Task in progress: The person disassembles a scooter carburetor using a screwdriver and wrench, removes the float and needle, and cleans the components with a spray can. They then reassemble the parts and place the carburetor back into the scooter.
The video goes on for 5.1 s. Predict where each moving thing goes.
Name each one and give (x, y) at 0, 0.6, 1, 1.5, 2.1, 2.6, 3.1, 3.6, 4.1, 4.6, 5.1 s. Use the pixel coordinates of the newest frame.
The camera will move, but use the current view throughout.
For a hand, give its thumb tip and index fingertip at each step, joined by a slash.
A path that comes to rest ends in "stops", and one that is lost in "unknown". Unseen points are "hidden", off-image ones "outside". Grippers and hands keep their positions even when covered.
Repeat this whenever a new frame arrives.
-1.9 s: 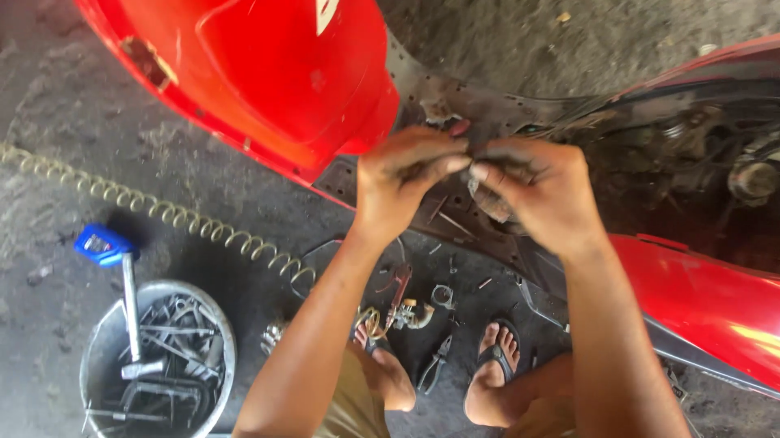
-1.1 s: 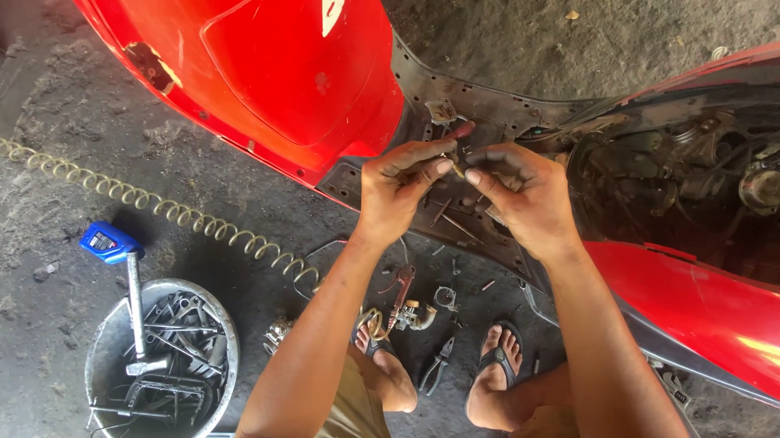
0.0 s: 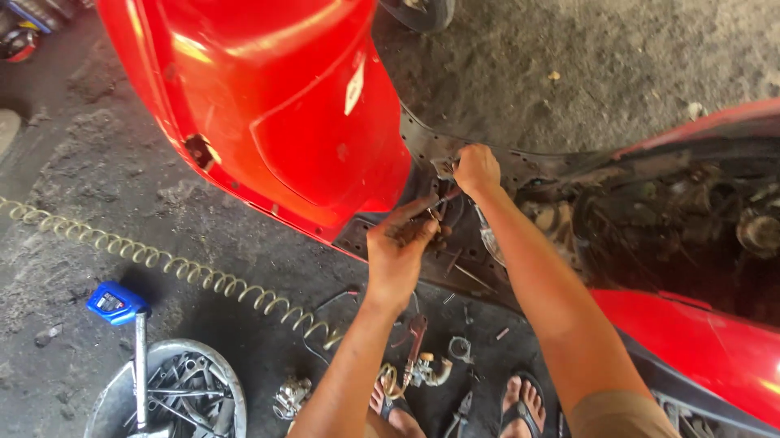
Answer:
small brass carburetor jet: (435, 219) (434, 215) (436, 215) (439, 216) (496, 276) (500, 280) (503, 295) (504, 299) (506, 300) (504, 300) (506, 294)
thin metal wire: hidden (434, 169) (432, 171) (454, 200) (514, 281) (512, 292) (514, 303) (521, 283) (515, 291) (513, 297) (525, 281)
left hand: (433, 224)/(430, 200) (435, 220)/(434, 194) (438, 220)/(437, 194) (442, 224)/(440, 198) (491, 286)/(504, 255) (495, 295)/(501, 262) (497, 306)/(487, 238) stops
right hand: (455, 165)/(462, 162) (452, 168)/(452, 168) (447, 174)/(451, 172) (446, 154)/(452, 151) (524, 281)/(524, 251) (521, 282)/(515, 260) (515, 293)/(515, 280) (531, 273)/(535, 265) (523, 277)/(525, 268) (517, 287)/(521, 273) (534, 271)/(539, 262)

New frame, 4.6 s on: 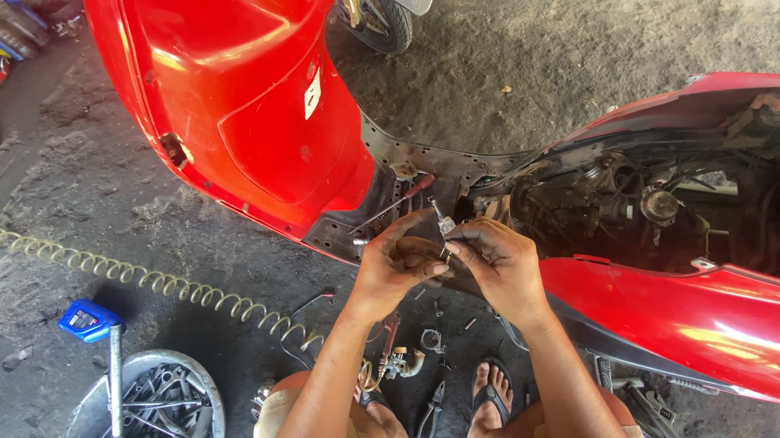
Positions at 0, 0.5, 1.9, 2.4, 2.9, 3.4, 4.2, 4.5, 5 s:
thin metal wire: (448, 255) (456, 241) hidden hidden hidden hidden (452, 251) (454, 252) hidden
left hand: (440, 267)/(430, 213) (440, 264)/(433, 215) (440, 261)/(433, 215) (440, 261)/(432, 217) (441, 263)/(437, 219) (441, 262)/(437, 221) (440, 263)/(444, 235) stops
right hand: (451, 247)/(454, 235) (463, 232)/(466, 225) (447, 246)/(450, 237) (446, 247)/(450, 235) (448, 246)/(450, 237) (441, 247)/(443, 236) (463, 242)/(464, 233) (463, 243)/(461, 233) (460, 245)/(456, 236)

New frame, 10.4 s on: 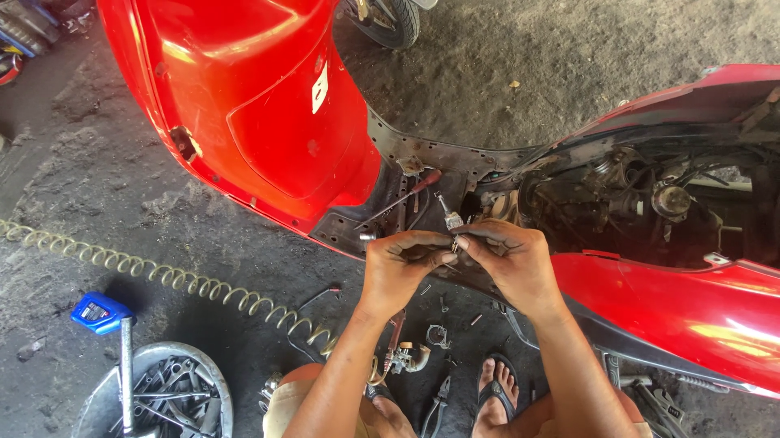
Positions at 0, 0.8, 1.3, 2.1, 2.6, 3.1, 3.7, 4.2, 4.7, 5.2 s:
left hand: (446, 255)/(447, 241) (446, 256)/(445, 241) (457, 265)/(454, 246) (453, 260)/(448, 229) (453, 259)/(440, 212) (452, 258)/(436, 210) (457, 260)/(438, 213) (457, 262)/(453, 236) stops
right hand: (463, 241)/(460, 230) (458, 239)/(459, 234) (474, 228)/(475, 223) (466, 237)/(467, 231) stops

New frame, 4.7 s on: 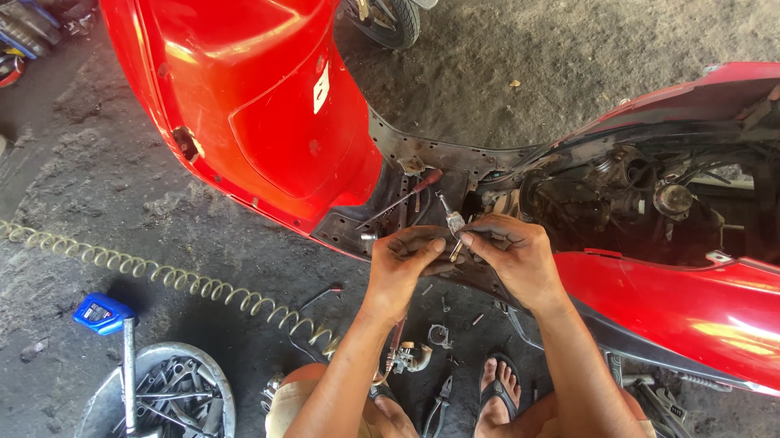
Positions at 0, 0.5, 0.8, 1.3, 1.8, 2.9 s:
left hand: (439, 242)/(445, 234) (452, 255)/(450, 236) (449, 255)/(445, 234) (447, 253)/(444, 234) stops

